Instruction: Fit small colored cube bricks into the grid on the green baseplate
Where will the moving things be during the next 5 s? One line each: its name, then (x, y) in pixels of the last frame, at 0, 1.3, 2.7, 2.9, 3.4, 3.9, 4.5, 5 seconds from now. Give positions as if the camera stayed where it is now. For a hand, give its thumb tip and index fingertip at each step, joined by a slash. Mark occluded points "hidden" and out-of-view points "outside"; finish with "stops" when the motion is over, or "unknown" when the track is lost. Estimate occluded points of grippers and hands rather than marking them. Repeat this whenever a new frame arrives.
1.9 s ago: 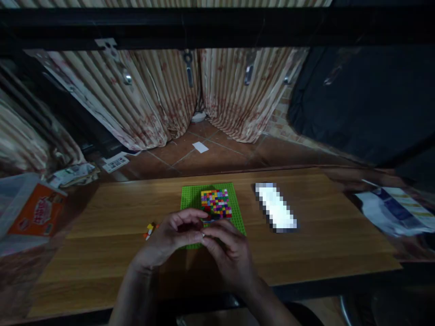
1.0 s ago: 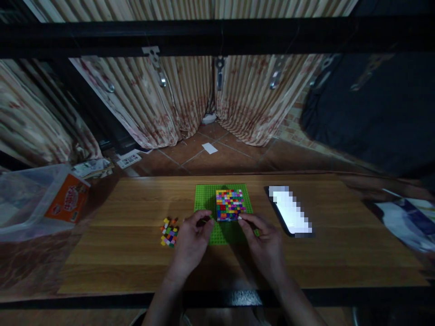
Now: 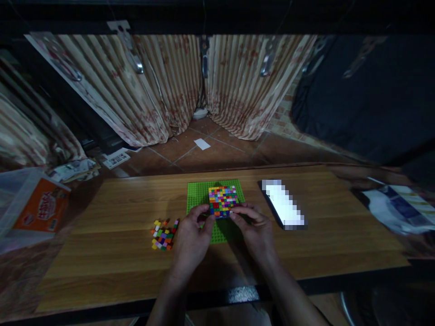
left hand: (213, 214)/(211, 207) (212, 215)/(212, 208) (214, 216)/(213, 208) (214, 215)/(212, 208) (215, 214)/(215, 212) (208, 214)/(210, 208) (176, 227)/(179, 226) (197, 221)/(202, 207)
right hand: (231, 214)/(231, 211) (231, 214)/(231, 211) (232, 213)/(232, 212) (231, 213)/(234, 212) (231, 214)/(237, 211) (233, 213)/(240, 211) (240, 210)/(245, 208) (225, 224)/(220, 217)

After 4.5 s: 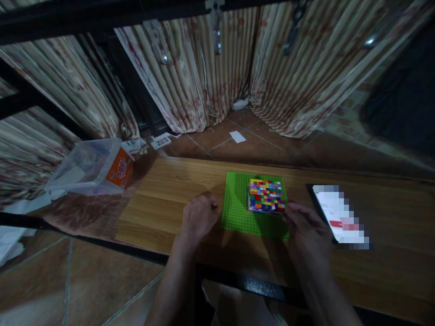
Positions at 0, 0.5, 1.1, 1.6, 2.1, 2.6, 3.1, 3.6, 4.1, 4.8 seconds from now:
small pink cube brick: hidden (239, 206) (262, 214) (266, 209) (291, 205) (274, 206) (276, 205) (280, 205) (280, 204) hidden
left hand: (214, 207)/(216, 207) (239, 206)/(245, 194) (256, 217)/(266, 201) (261, 213)/(266, 200) (246, 203)/(251, 193) (247, 203)/(252, 194) (247, 206)/(252, 197) (249, 209)/(259, 200) (246, 206)/(254, 198) (257, 213)/(268, 206)
right hand: (284, 207)/(291, 206) (270, 216)/(266, 207) (264, 219)/(256, 211) (270, 217)/(264, 209) (290, 208)/(287, 203) (277, 208)/(277, 204) (276, 209)/(279, 203) (274, 208)/(278, 198) (276, 207)/(281, 197) (265, 218)/(257, 208)

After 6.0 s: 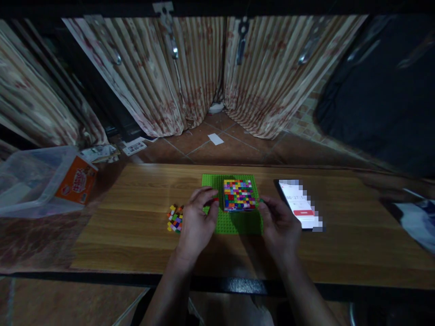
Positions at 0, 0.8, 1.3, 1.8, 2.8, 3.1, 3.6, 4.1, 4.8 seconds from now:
small red cube brick: hidden hidden hidden hidden hidden hidden (233, 219) (232, 214) (257, 204)
left hand: (216, 201)/(220, 194) (217, 207)/(225, 199) (222, 209)/(231, 207) (221, 209)/(230, 204) (230, 218)/(231, 206) (231, 217)/(232, 207) (231, 218)/(234, 206) (235, 218)/(235, 207) (221, 204)/(217, 192)
right hand: (261, 204)/(260, 200) (251, 207)/(254, 202) (250, 206)/(255, 199) (250, 206)/(255, 198) (229, 222)/(224, 218) (229, 221)/(224, 220) (231, 220)/(228, 221) (233, 220)/(228, 219) (257, 206)/(258, 204)

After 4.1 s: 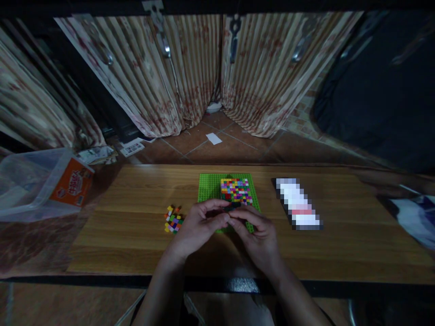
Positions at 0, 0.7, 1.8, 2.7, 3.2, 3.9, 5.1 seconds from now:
green baseplate with multicolored brick grid: (228, 201) (228, 201) (228, 201) (231, 208) (245, 220) (235, 226) (231, 227)
small red cube brick: (229, 214) (254, 203) (250, 202) hidden hidden hidden hidden
small orange cube brick: hidden hidden hidden hidden hidden (166, 213) (229, 204)
left hand: (232, 217)/(232, 206) (218, 203)/(215, 192) (225, 211)/(227, 197) (223, 209)/(225, 187) (234, 223)/(235, 208) (171, 212)/(177, 201) (229, 207)/(227, 200)
right hand: (230, 220)/(225, 218) (254, 205)/(255, 203) (251, 205)/(255, 201) (261, 201)/(256, 194) (265, 195)/(262, 193) (252, 199)/(249, 197) (235, 215)/(228, 205)

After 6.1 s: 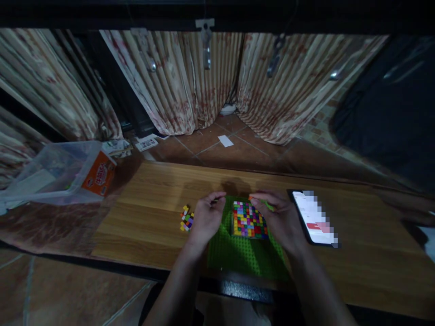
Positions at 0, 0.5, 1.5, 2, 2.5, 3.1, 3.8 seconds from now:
small orange cube brick: (251, 197) (235, 203) stops
small yellow cube brick: hidden hidden hidden hidden hidden (240, 216) (275, 198)
small white cube brick: hidden hidden hidden hidden (200, 208) (234, 225) (215, 200)
left hand: (225, 199)/(228, 194) (230, 207)/(238, 202) (219, 204)/(226, 198) (187, 209)/(189, 207) (205, 201)/(203, 198) (240, 218)/(241, 207) (216, 195)/(217, 191)
right hand: (252, 199)/(248, 197) (237, 202)/(234, 202) (237, 203)/(234, 203) (253, 201)/(250, 199) (264, 200)/(259, 196) (243, 217)/(232, 208) (272, 201)/(276, 195)

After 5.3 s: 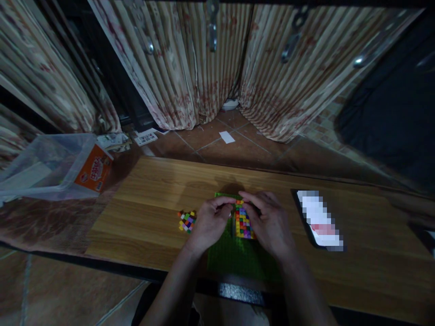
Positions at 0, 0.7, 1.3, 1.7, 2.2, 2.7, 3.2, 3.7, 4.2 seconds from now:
small white cube brick: hidden hidden hidden hidden (230, 202) (245, 203) stops
left hand: (233, 206)/(240, 203) (234, 206)/(242, 201) (234, 212)/(251, 206) (233, 211)/(248, 206) (230, 195)/(230, 188) (244, 202)/(245, 193) (244, 207)/(252, 202) (243, 206)/(251, 204) (227, 202)/(234, 198)
right hand: (246, 203)/(236, 193) (245, 204)/(237, 193) (245, 205)/(240, 190) (244, 204)/(238, 191) (256, 204)/(251, 195) (247, 207)/(242, 202) (250, 206)/(245, 199) (251, 208)/(243, 202) (253, 205)/(244, 202)

